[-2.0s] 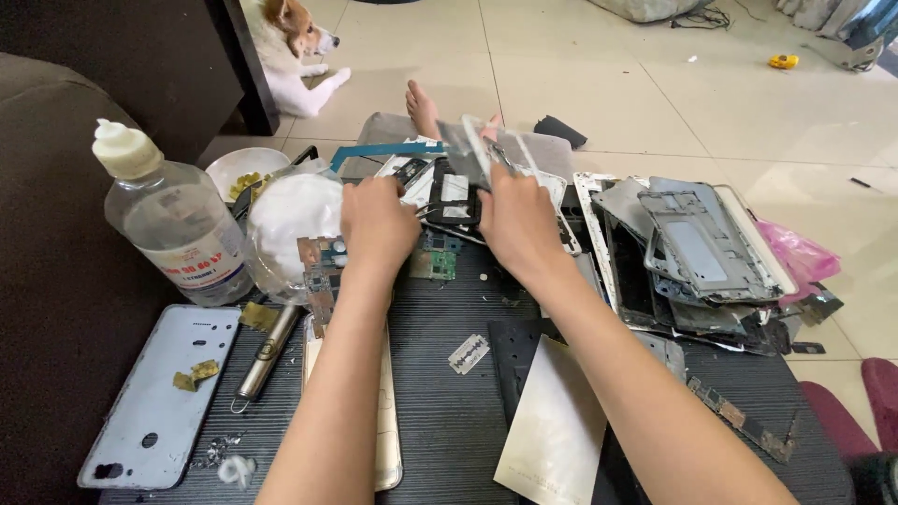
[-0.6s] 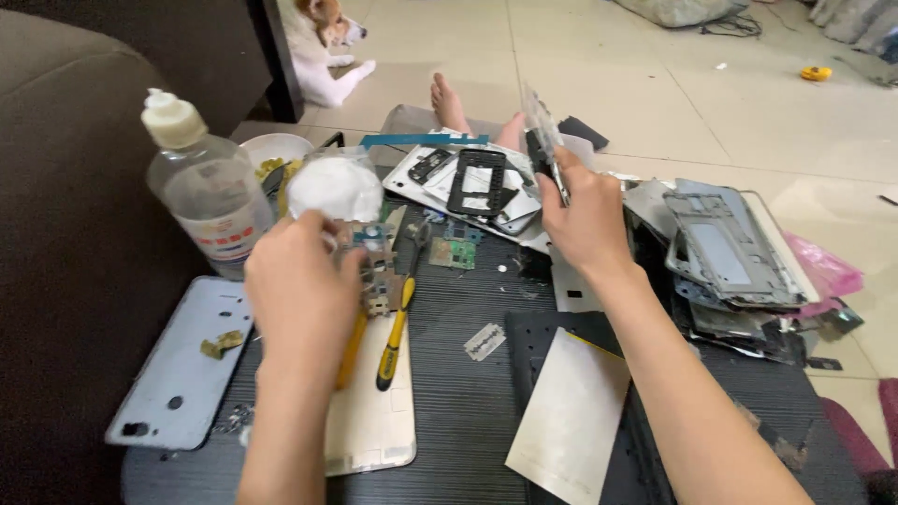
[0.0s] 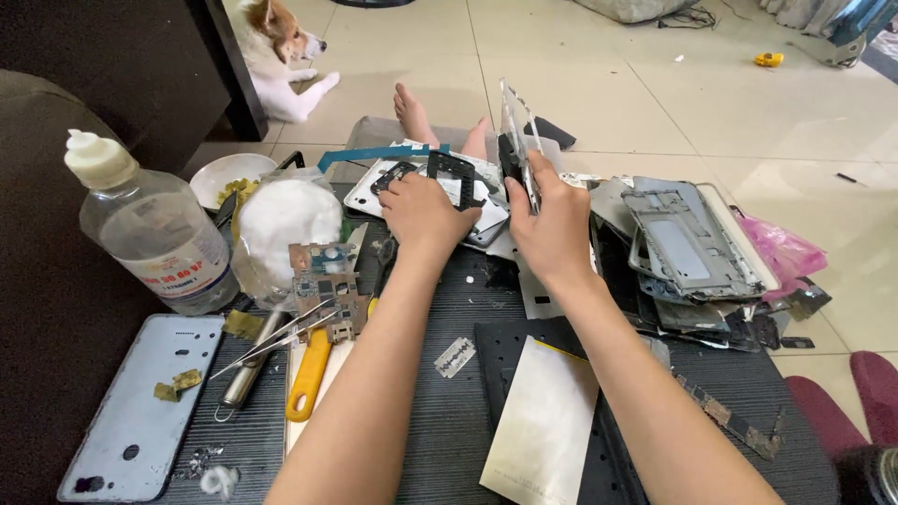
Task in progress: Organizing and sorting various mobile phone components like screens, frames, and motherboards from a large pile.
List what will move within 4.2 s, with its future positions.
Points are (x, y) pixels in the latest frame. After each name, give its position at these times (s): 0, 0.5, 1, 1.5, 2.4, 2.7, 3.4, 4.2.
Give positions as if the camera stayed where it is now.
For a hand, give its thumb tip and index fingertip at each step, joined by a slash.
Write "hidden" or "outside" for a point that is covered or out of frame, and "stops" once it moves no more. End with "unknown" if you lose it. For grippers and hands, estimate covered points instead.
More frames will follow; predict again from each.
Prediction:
silver phone mid-frame: (518, 143) (521, 139) (519, 139) (466, 145) (443, 186) (416, 191) (454, 205) (454, 205)
stack of phone parts with black plastic frame: (453, 184) (450, 193) (444, 192) (423, 183) (343, 180) (322, 197) (328, 195) (456, 173)
white tablet bezel frame: (498, 175) (498, 175) (498, 175) (498, 175) (498, 175) (498, 175) (448, 187) (570, 172)
left hand: (475, 214)/(407, 182) (471, 213)/(382, 174) (467, 207)/(374, 155) (420, 192)/(366, 171) (334, 187)/(286, 186) (314, 196)/(244, 194) (331, 194)/(260, 196) (444, 170)/(413, 167)
right hand: (512, 181)/(524, 152) (510, 178)/(522, 151) (506, 182)/(515, 155) (487, 176)/(493, 149) (454, 232)/(491, 170) (444, 229)/(463, 188) (523, 178)/(526, 182) (609, 181)/(619, 185)

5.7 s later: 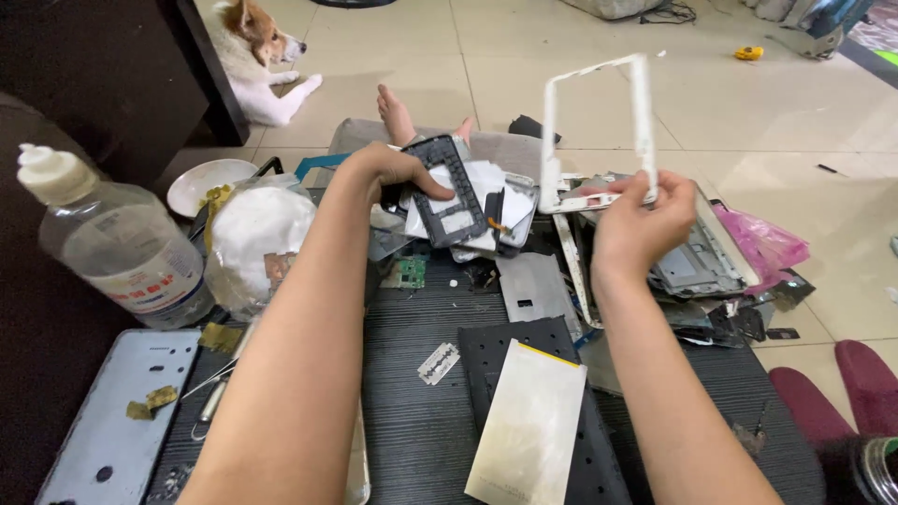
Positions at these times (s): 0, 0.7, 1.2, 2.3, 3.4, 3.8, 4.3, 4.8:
stack of phone parts with black plastic frame: (448, 192) (418, 153) (457, 186) (440, 225) stops
white tablet bezel frame: (599, 133) (464, 209) (476, 236) hidden hidden hidden hidden hidden
black tablet panel with gold sheet: (529, 422) (529, 422) (529, 422) (529, 422) (526, 405) (517, 254) (475, 182) (475, 182)
left hand: (454, 194)/(402, 168) (415, 148)/(382, 161) (426, 204)/(388, 168) (364, 167)/(368, 171) (462, 297)/(444, 296) (350, 208)/(362, 236) (383, 246)/(385, 250) (482, 303)/(479, 295)
right hand: (653, 172)/(660, 171) (527, 171)/(522, 167) (508, 178)/(534, 165) (514, 256)/(513, 239) (566, 350)/(589, 356) (568, 240)/(572, 260) (521, 231)/(521, 248) (615, 323)/(615, 318)

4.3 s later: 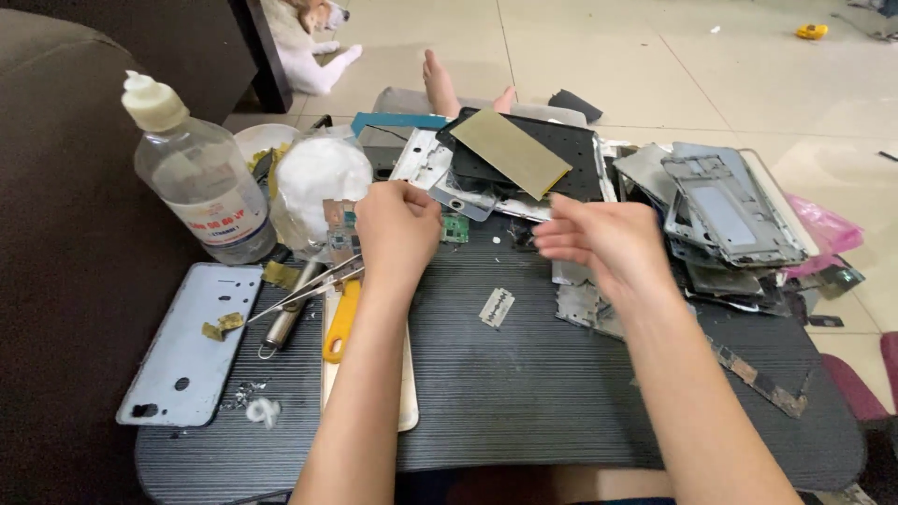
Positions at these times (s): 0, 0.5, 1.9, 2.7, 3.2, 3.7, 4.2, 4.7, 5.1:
thin gray metal shield plate: (570, 268) (570, 268) (570, 268) (611, 252) (603, 227) (562, 149) (540, 205) stops
left hand: (428, 208)/(428, 213) (518, 267)/(516, 260) (538, 304)/(524, 294) (563, 263)/(549, 261) (547, 223)/(538, 229) (499, 216)/(488, 225) (502, 276)/(521, 255) (570, 327)/(552, 266) (347, 326)/(349, 299)
right hand: (560, 198)/(559, 217) (649, 291)/(649, 287) (617, 338)/(639, 316) (643, 316)/(646, 317) (623, 259)/(620, 273) (593, 165)/(585, 184) (592, 232)/(564, 258) (562, 239)/(511, 227) (560, 291)/(552, 321)

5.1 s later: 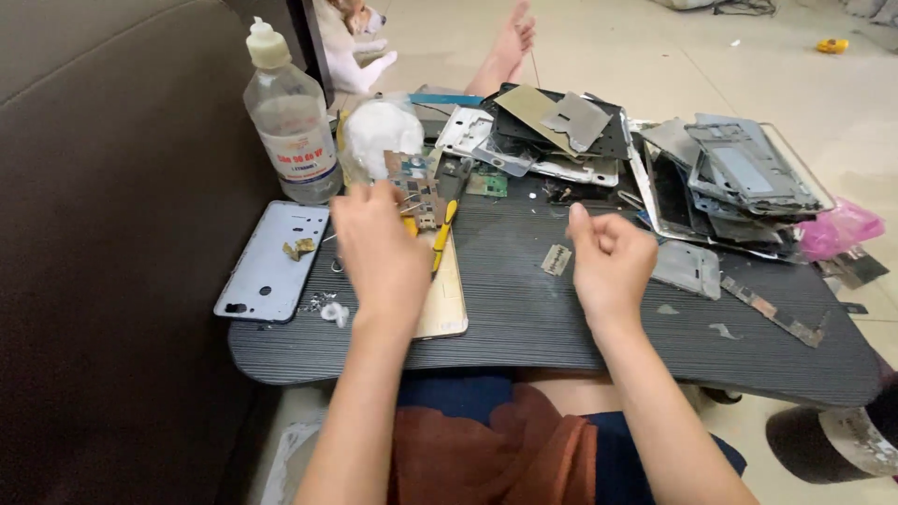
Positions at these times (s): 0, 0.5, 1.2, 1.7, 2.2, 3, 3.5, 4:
metal tweezers: (367, 212) (380, 202) (642, 185) (630, 165) (628, 167) (673, 213) stops
blue and copper motherboard: (415, 188) (415, 188) (415, 188) (415, 188) (415, 188) (415, 188) (412, 192) (560, 235)
left hand: (398, 234)/(402, 209) (366, 223)/(360, 214) (521, 266)/(514, 254) (511, 266)/(509, 264) (509, 269)/(508, 270) (456, 220)/(434, 213) (429, 183)/(424, 198) (527, 241)/(541, 255)
right hand: (581, 207)/(573, 237) (555, 218)/(536, 261) (654, 210)/(655, 203) (599, 220)/(573, 206) (602, 221)/(573, 208) (555, 222)/(559, 248) (569, 213)/(551, 245) (600, 236)/(592, 256)

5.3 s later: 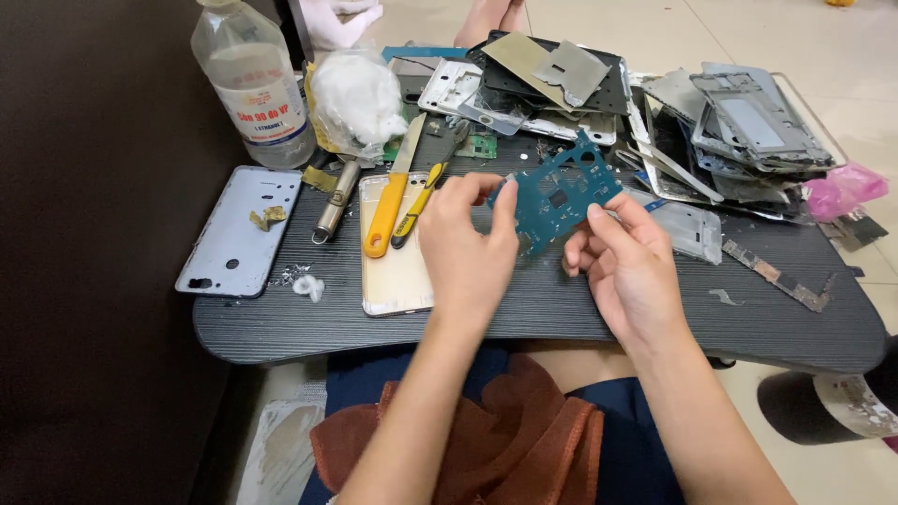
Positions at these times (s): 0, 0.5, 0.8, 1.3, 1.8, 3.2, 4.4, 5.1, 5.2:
blue and copper motherboard: (557, 194) (556, 202) (551, 206) (554, 210) (556, 217) (484, 217) (497, 211) stops
double-edge razor blade: (543, 227) (543, 227) (543, 227) (543, 227) (543, 227) (543, 227) (538, 227) (547, 279) (549, 294)
left hand: (513, 188)/(505, 185) (492, 195)/(503, 206) (497, 195)/(503, 215) (494, 197)/(501, 216) (494, 199)/(497, 216) (450, 193)/(458, 216) (471, 222)/(463, 203) (484, 233)/(478, 224) (484, 234)/(478, 224)
right hand: (596, 209)/(586, 204) (591, 207)/(584, 210) (590, 209)/(581, 212) (589, 208)/(584, 217) (589, 208)/(579, 219) (557, 236)/(533, 210) (552, 226)/(541, 215) (551, 353)/(544, 289) (551, 355)/(547, 300)

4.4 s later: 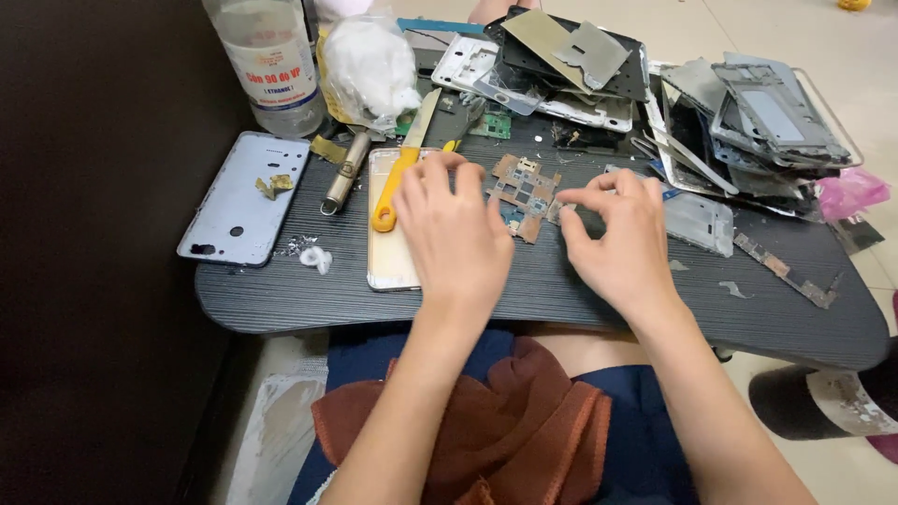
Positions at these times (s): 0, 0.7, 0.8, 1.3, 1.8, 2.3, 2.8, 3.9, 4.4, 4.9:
double-edge razor blade: (556, 212) (567, 265) (568, 280) (574, 291) (612, 243) (616, 247) (614, 232) (269, 173) stops
left hand: (488, 204)/(481, 184) (501, 215)/(495, 205) (501, 216)/(495, 205) (500, 216)/(496, 210) (610, 238)/(601, 228) (607, 247)/(609, 244) (591, 223)/(587, 229) (236, 207)/(233, 208) (305, 257)/(294, 255) (241, 206)/(224, 226)
right hand: (570, 212)/(559, 200) (564, 340)/(561, 275) (565, 342)/(564, 286) (578, 325)/(582, 308) (625, 247)/(635, 240) (614, 254)/(623, 243) (610, 252)/(624, 225) (620, 253)/(624, 231) (621, 255)/(624, 234) (632, 249)/(640, 221)

